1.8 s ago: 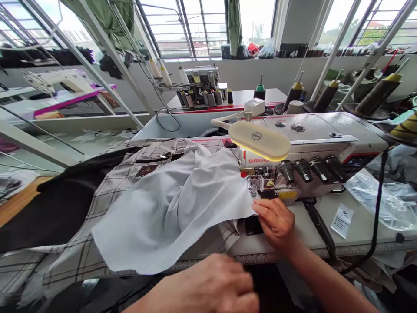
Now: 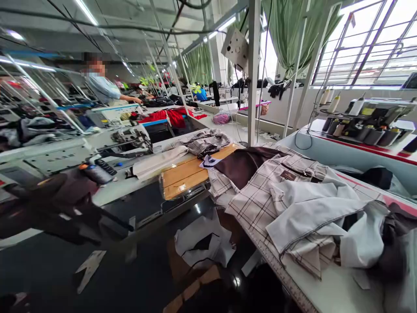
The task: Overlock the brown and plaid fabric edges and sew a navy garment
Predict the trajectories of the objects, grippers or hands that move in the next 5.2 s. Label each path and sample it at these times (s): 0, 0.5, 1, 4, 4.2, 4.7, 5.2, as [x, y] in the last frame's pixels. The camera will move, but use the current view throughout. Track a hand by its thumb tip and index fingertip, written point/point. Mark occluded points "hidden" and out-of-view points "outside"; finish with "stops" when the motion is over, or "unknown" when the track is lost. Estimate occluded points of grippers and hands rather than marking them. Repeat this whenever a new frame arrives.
light grey fabric piece: [319, 217] [319, 217] [324, 189] [311, 177] stops

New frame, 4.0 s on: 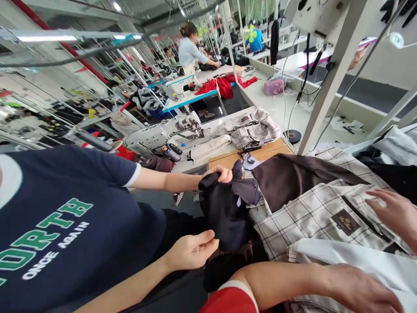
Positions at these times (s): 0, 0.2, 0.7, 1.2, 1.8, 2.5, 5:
navy garment: [225, 211] [225, 211] [225, 211] [225, 211] [225, 211] [227, 235] hidden
left hand: [390, 309]/outside outside outside outside outside outside unknown
right hand: [366, 195]/[366, 193] [346, 208]/[342, 203] [326, 238]/[323, 230] [324, 243]/[323, 231] [294, 258]/[292, 246] [237, 234]/[244, 247] unknown

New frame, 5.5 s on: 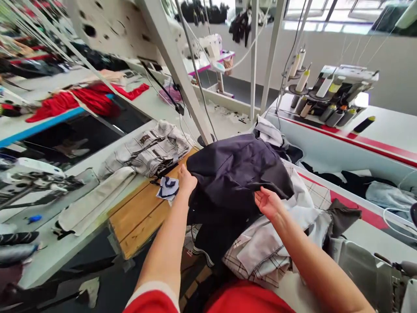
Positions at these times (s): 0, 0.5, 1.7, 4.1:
navy garment: [235, 178] [234, 176] [236, 185] [238, 186]
left hand: [195, 176]/[189, 165] [248, 210]/[251, 211] [235, 239]/[230, 241] [219, 235]/[224, 229]
right hand: [260, 189]/[260, 187] [268, 198]/[270, 196] [269, 232]/[265, 228] [235, 233]/[235, 217]

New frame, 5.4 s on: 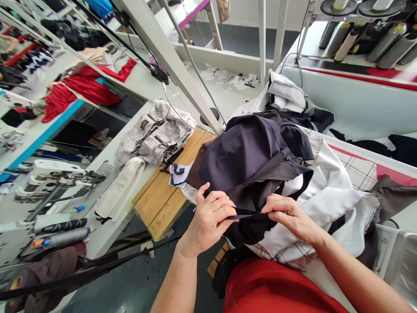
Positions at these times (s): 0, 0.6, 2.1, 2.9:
navy garment: [251, 170] [251, 172] [245, 168] [255, 181]
left hand: [235, 213]/[235, 217] [240, 208]/[237, 209] [239, 200]/[240, 199] unknown
right hand: [269, 214]/[265, 223] [279, 207]/[278, 213] [281, 208]/[277, 212] [263, 208]/[262, 203]

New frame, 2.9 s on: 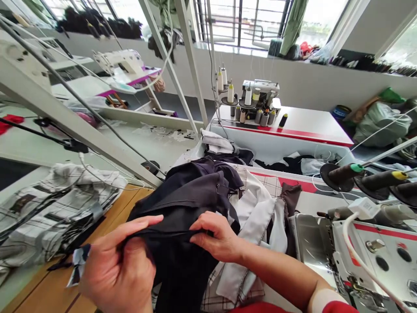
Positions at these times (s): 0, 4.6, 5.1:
navy garment: [182, 222] hidden [198, 185]
brown thread cone: hidden [283, 173] [278, 161]
right hand: [190, 241]/[192, 239] [282, 168]/[282, 167] [283, 156]/[280, 155]

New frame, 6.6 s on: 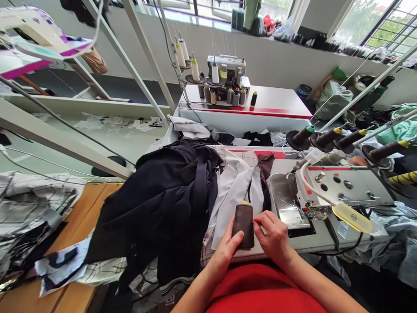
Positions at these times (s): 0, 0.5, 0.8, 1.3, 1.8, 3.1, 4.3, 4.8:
brown thread cone: [244, 226] [260, 239] [288, 263] outside outside [348, 209] outside outside
nearly empty yellow thread cone: [405, 178] [405, 178] [405, 178] [405, 178] hidden [414, 271] hidden hidden
left hand: [242, 230]/[242, 214] [268, 257]/[257, 227] [294, 286]/[287, 244] outside outside [357, 219]/[352, 203] outside outside
right hand: [256, 223]/[252, 224] [289, 225]/[290, 232] [349, 232]/[350, 240] outside unknown

